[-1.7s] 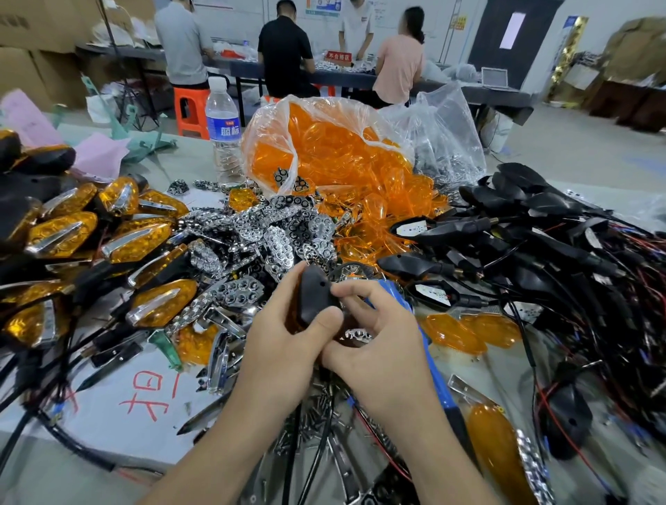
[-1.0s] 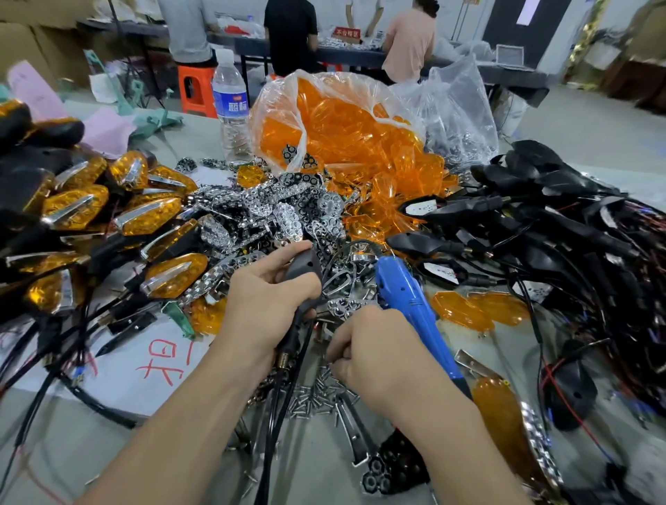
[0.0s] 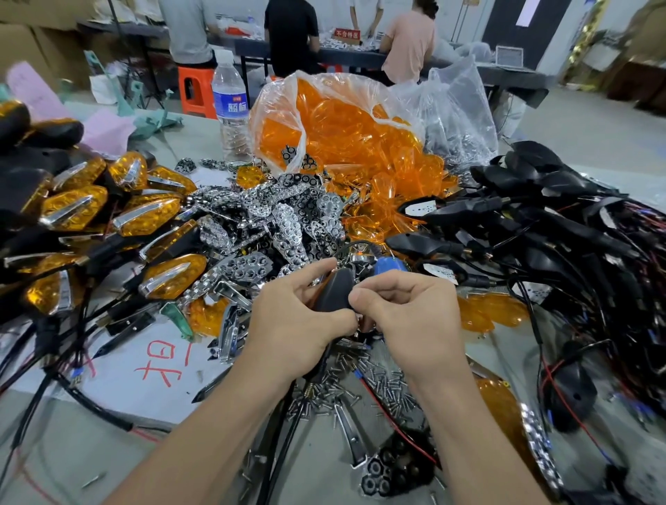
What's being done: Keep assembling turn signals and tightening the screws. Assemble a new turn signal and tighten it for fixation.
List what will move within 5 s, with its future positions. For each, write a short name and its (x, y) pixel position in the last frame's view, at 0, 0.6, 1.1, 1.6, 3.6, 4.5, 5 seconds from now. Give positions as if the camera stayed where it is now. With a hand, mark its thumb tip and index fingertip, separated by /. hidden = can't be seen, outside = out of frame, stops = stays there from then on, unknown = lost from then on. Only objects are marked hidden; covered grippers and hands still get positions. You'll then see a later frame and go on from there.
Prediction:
assembled black and amber turn signal: (333, 294) (324, 287) (277, 273) (280, 274) (251, 264) (207, 228) (193, 233)
blue electric screwdriver: (389, 268) (420, 347) (430, 286) (484, 261) (462, 297) (380, 342) (365, 348)
left hand: (354, 324)/(341, 258) (336, 308)/(340, 262) (284, 274)/(283, 249) (301, 285)/(297, 249) (278, 278)/(269, 238) (218, 245)/(215, 202) (288, 249)/(279, 204)
right hand: (350, 297)/(351, 294) (405, 282)/(425, 307) (404, 283)/(426, 290) (489, 245)/(476, 239) (412, 336)/(432, 288) (365, 282)/(377, 299) (369, 276)/(371, 281)

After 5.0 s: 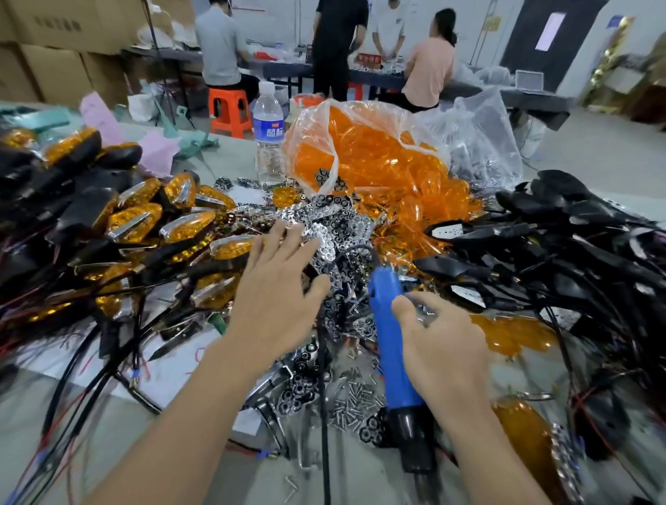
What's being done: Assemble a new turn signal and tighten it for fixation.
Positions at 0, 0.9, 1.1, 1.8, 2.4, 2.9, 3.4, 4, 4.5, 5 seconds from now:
blue electric screwdriver: (400, 364) (408, 382) stops
chrome trim strip: hidden (437, 300) (413, 296) (500, 309) (445, 306) (464, 310) (429, 286) (395, 284) (401, 287) (391, 283)
amber lens: (497, 337) (497, 337) (497, 337) (480, 330) (417, 302) (384, 290) (374, 276) (369, 284) (370, 278) (376, 279)
left hand: (325, 267)/(317, 225) (376, 299)/(375, 253) (406, 321)/(402, 263) (350, 280)/(337, 244) (386, 303)/(389, 252) (355, 281)/(373, 279) (379, 297)/(367, 313) (377, 299)/(379, 286) (366, 278)/(383, 277) (377, 289)/(392, 285)
right hand: (400, 296)/(401, 300) (432, 297)/(435, 293) (405, 305)/(404, 303) (503, 315)/(491, 308) (424, 312)/(425, 321) (456, 297)/(440, 305) (433, 293)/(446, 285) (400, 302)/(406, 296) (409, 302)/(394, 304) (403, 293)/(393, 312)

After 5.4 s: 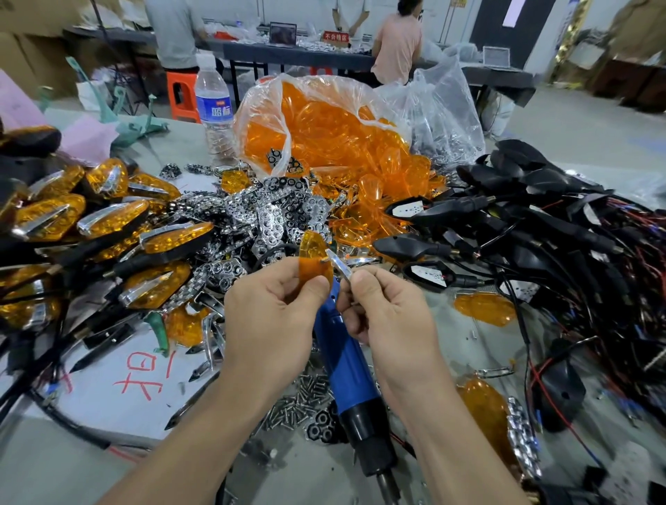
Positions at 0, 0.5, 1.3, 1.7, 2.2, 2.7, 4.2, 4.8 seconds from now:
chrome trim strip: (341, 266) (328, 273) (318, 280) (339, 268) hidden hidden hidden hidden
amber lens: (314, 259) (311, 263) (309, 272) (347, 264) (428, 332) stops
black LED housing with cable: (402, 248) (402, 248) (402, 248) (402, 248) (403, 248) (399, 230) (288, 273) (278, 271)
left hand: (323, 276)/(338, 274) (318, 278)/(333, 279) (311, 264)/(325, 258) (338, 271)/(331, 241) (327, 276)/(318, 240) (343, 282)/(334, 244) (288, 248)/(309, 242) (272, 243)/(291, 240)
right hand: (351, 276)/(339, 300) (335, 282)/(325, 306) (318, 294)/(322, 289) (348, 295)/(356, 291) (463, 287)/(430, 266) (414, 246)/(406, 240) (292, 262)/(290, 259) (297, 246)/(301, 238)

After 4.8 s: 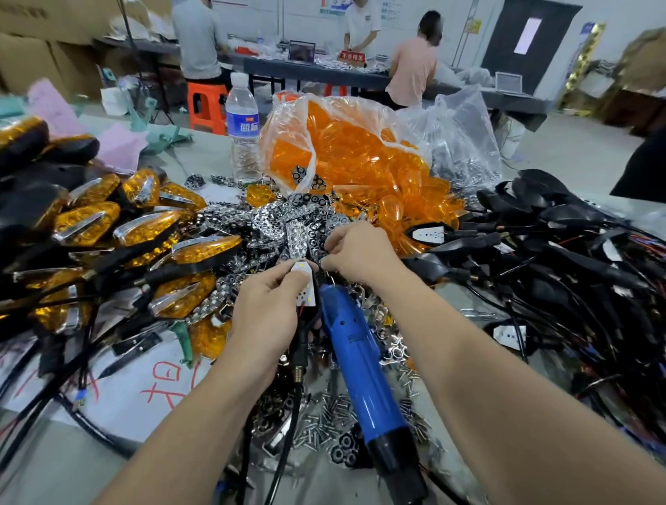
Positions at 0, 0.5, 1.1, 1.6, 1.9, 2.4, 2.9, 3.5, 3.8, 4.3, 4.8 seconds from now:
black LED housing with cable: (304, 287) (320, 295) (336, 302) (327, 304) (317, 308) (315, 312) (323, 312) (324, 309) (333, 308) (342, 309) (340, 307)
chrome perforated reflector: hidden (375, 270) (347, 314) (392, 264) (337, 293) (327, 293) (331, 297) (323, 300) (334, 299) stops
left hand: (301, 260)/(320, 258) (318, 266)/(338, 271) (337, 281)/(363, 283) (322, 275)/(343, 277) (310, 268)/(330, 261) (320, 279)/(336, 266) (316, 276)/(332, 265) (319, 272)/(342, 271) (321, 270)/(356, 272) (336, 291)/(357, 272) (335, 293)/(350, 269)
right hand: (320, 262)/(324, 254) (368, 288)/(378, 290) (342, 333)/(351, 289) (387, 301)/(390, 308) (344, 312)/(343, 343) (334, 313)/(330, 345) (339, 308)/(340, 300) (333, 307)/(349, 303) (346, 310)/(344, 299) (338, 315)/(347, 293) (330, 321)/(345, 289)

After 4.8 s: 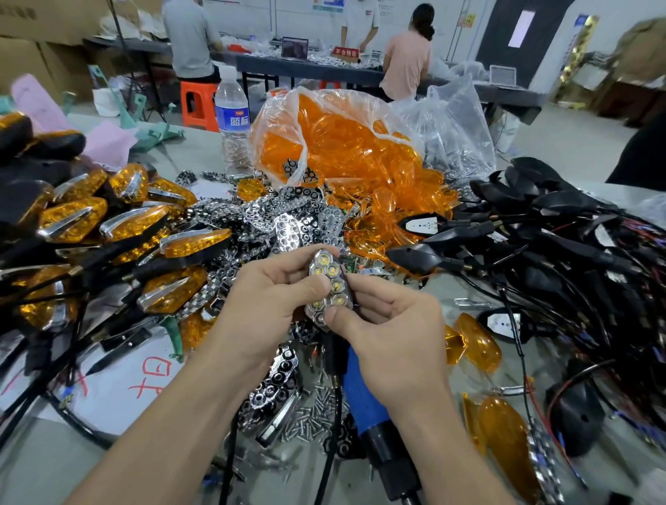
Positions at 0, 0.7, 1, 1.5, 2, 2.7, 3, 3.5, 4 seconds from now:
amber lens: (453, 345) (453, 345) (453, 345) (453, 345) (453, 345) (453, 345) (453, 345) (445, 353) (433, 369)
black LED housing with cable: (329, 295) (320, 297) (314, 295) (319, 270) (313, 297) (270, 271) (297, 287) (328, 302) (329, 302)
chrome perforated reflector: (327, 287) (318, 289) (312, 284) (317, 259) (309, 289) (266, 259) (298, 276) (328, 293) (330, 293)
left hand: (325, 283)/(339, 257) (324, 258)/(326, 254) (318, 266)/(323, 254) (317, 260)/(324, 268) (305, 248)/(313, 249) (268, 245)/(279, 255) (302, 261)/(307, 262) (335, 273)/(342, 270) (335, 279)/(342, 289)
right hand: (321, 311)/(332, 276) (311, 311)/(328, 285) (304, 308)/(322, 294) (311, 285)/(338, 273) (302, 302)/(321, 286) (343, 273)/(320, 274) (425, 324)/(383, 292) (450, 337)/(446, 338) (415, 371)/(403, 347)

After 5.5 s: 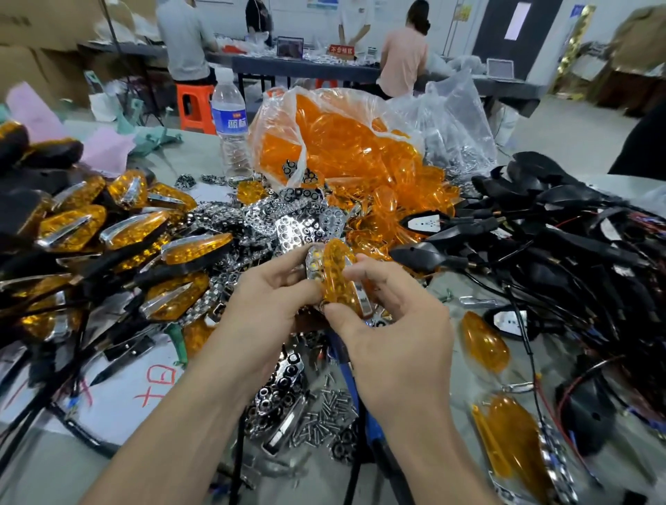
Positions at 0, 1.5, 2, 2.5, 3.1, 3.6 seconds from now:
chrome trim strip: (360, 295) (342, 306) (339, 304) (319, 300) (331, 296) (332, 296)
amber lens: (341, 279) (324, 296) (328, 286) (331, 292) (340, 282) (341, 286)
black LED housing with cable: (319, 279) (315, 300) (341, 302) (346, 295) (360, 287) (357, 290)
left hand: (327, 291)/(337, 254) (325, 270)/(331, 250) (326, 263)/(337, 250) (311, 261)/(325, 256) (315, 247)/(340, 256) (325, 260)/(356, 247)
right hand: (321, 312)/(339, 277) (309, 327)/(309, 257) (341, 283)/(333, 248) (316, 319)/(323, 270) (331, 319)/(354, 250) (329, 316)/(340, 254)

